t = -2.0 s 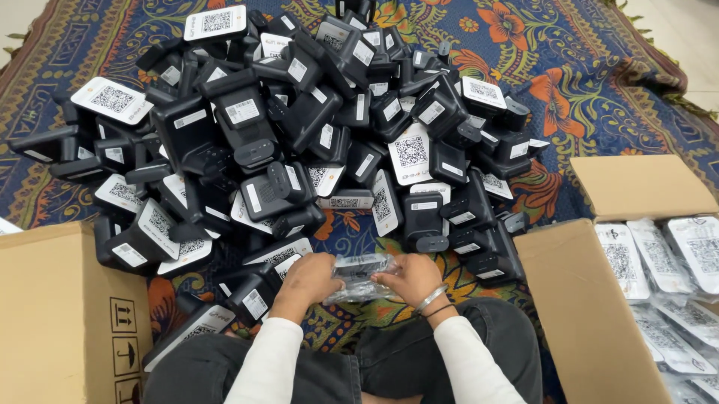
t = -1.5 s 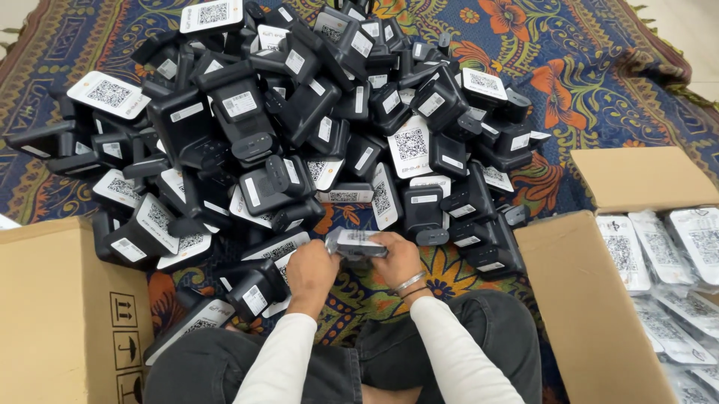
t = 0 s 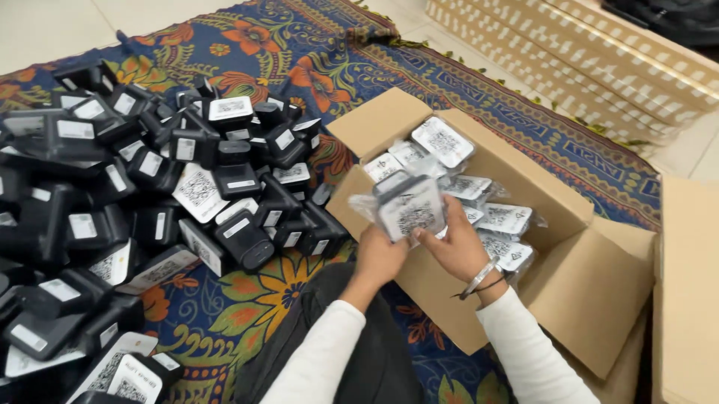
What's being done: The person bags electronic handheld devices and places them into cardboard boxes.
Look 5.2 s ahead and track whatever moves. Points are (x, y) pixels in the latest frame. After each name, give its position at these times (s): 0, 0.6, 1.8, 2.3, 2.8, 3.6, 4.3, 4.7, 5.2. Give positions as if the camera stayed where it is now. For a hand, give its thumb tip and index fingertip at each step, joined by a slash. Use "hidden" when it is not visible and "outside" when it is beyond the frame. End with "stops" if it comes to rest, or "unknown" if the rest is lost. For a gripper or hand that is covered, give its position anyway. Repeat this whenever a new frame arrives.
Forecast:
bagged QR code device: (409, 209) (436, 209) (429, 223) stops
clear plastic bag: hidden hidden hidden hidden outside outside (166, 311) (113, 337) (154, 309)
left hand: (409, 236)/(403, 225) (453, 233)/(445, 233) (320, 200)/(317, 186) outside outside outside (74, 322)/(105, 340) (52, 332)/(80, 353) (139, 337)/(109, 332)
right hand: (416, 232)/(439, 194) (434, 228)/(456, 217) (345, 203)/(353, 177) outside outside outside (220, 253)/(213, 259) (170, 299)/(176, 298) (197, 288)/(189, 286)

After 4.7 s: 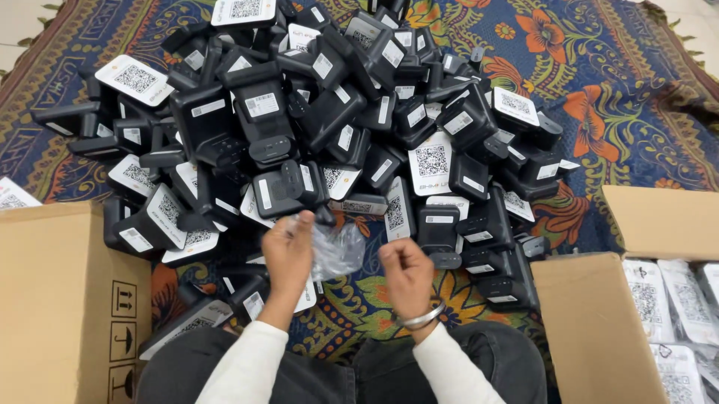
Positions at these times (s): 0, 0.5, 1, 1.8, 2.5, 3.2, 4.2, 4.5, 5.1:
black QR code device: (301, 295) (301, 295) (301, 295) (301, 295) (327, 285) (365, 283) (380, 279) (355, 286) (347, 294)
clear plastic bag: (335, 249) (368, 248) (355, 243) (289, 214) (275, 219) (275, 269) (307, 250) (290, 249) (276, 245)
left hand: (309, 216)/(306, 241) (353, 266)/(335, 243) (357, 270)/(351, 276) (246, 212)/(253, 207) (273, 219)/(273, 218) (327, 239)/(338, 237) (308, 231)/(315, 219) (314, 228)/(331, 232) (338, 272)/(346, 259)
right hand: (383, 249)/(384, 249) (400, 252)/(397, 246) (411, 247)/(411, 244) (344, 287)/(345, 267) (345, 278)/(343, 282) (394, 280)/(384, 261) (405, 279)/(388, 255) (379, 282)/(367, 260) (363, 280)/(356, 271)

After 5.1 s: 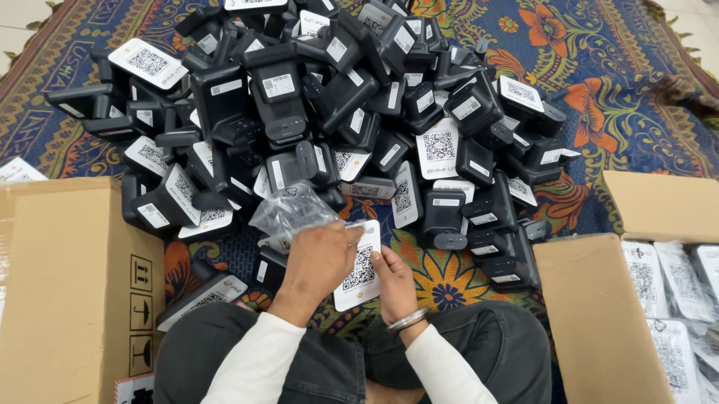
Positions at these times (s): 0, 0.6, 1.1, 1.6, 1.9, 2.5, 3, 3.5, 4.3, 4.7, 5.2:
black QR code device: (358, 267) (363, 234) (367, 255) (382, 224) (395, 213) (381, 217) (355, 205) (352, 214) (371, 245) (366, 248) (355, 232)
clear plastic bag: (294, 215) (357, 224) (367, 253) (380, 218) (394, 219) (378, 225) (362, 218) (365, 224) (373, 252) (366, 254) (355, 234)
left hand: (353, 242)/(361, 230) (383, 258)/(383, 248) (372, 254)/(360, 239) (418, 282)/(417, 275) (400, 279)/(401, 259) (355, 220)/(374, 224) (357, 218)/(367, 221) (352, 224)/(354, 233) (359, 261)/(356, 260) (355, 268)/(357, 254) (339, 241)/(331, 226)
right hand: (374, 255)/(366, 247) (391, 253)/(387, 235) (360, 270)/(356, 260) (388, 257)/(377, 250) (397, 248)/(391, 236) (385, 257)/(389, 235) (403, 235)/(416, 240) (471, 218)/(448, 227) (399, 269)/(397, 261) (376, 265)/(376, 261) (378, 248)/(376, 228)

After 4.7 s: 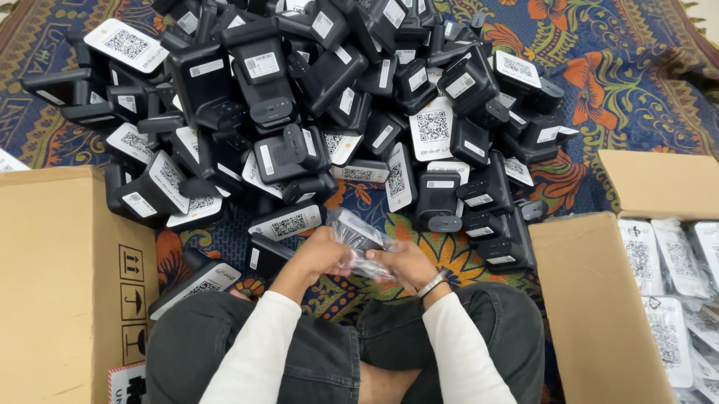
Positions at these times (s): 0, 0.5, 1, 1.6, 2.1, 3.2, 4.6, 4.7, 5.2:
black QR code device: (359, 238) (348, 222) (382, 208) (581, 252) outside outside hidden hidden hidden
clear plastic bag: (359, 244) (348, 223) (384, 207) (587, 254) outside outside hidden hidden hidden
left hand: (349, 258)/(350, 244) (332, 230)/(323, 216) (346, 211)/(361, 216) (556, 295)/(558, 258) outside (690, 377)/(694, 363) outside outside outside
right hand: (370, 254)/(371, 250) (372, 237)/(370, 217) (400, 251)/(403, 232) (597, 306)/(616, 283) outside outside outside outside outside

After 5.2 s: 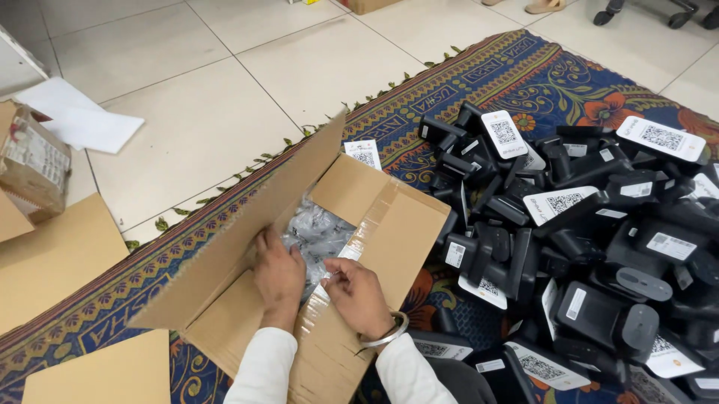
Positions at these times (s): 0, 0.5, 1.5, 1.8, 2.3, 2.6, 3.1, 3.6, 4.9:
clear plastic bag: hidden (330, 254) outside outside outside outside outside (662, 393) outside
left hand: (291, 245)/(274, 230) (386, 304)/(387, 292) (645, 362)/(666, 384) (610, 373)/(612, 371) outside outside outside (647, 402)/(634, 379) outside/(646, 394)
right hand: (326, 282)/(326, 264) (367, 280)/(357, 252) outside outside outside outside outside outside outside

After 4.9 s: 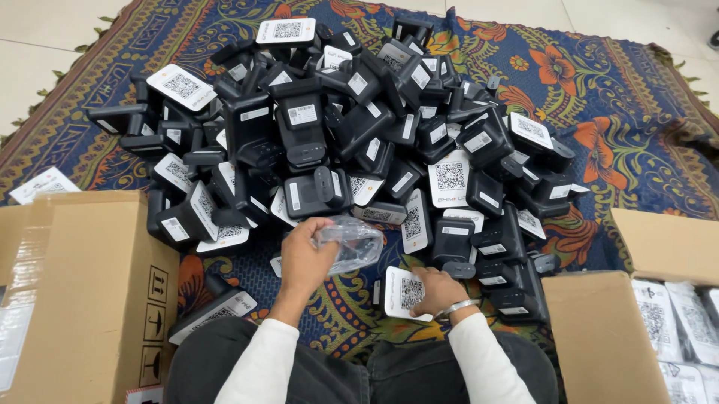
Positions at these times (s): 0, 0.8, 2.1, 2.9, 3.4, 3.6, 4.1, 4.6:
black QR code device: (407, 294) (391, 313) (391, 245) (389, 245) (386, 244) (385, 245) (371, 260) (374, 259)
clear plastic bag: (349, 245) (337, 239) (385, 237) (378, 252) (379, 240) (375, 239) (364, 264) (369, 257)
left hand: (337, 238)/(332, 223) (324, 236)/(322, 227) (395, 283)/(390, 286) (368, 260)/(371, 263) (393, 270)/(392, 267) (393, 274)/(390, 270) (311, 221)/(318, 226) (345, 231)/(354, 233)
right hand: (414, 317)/(414, 269) (423, 304)/(416, 287) (402, 279)/(395, 263) (395, 279)/(397, 261) (392, 278)/(396, 261) (395, 275)/(393, 263) (384, 286)/(383, 265) (379, 290)/(385, 263)

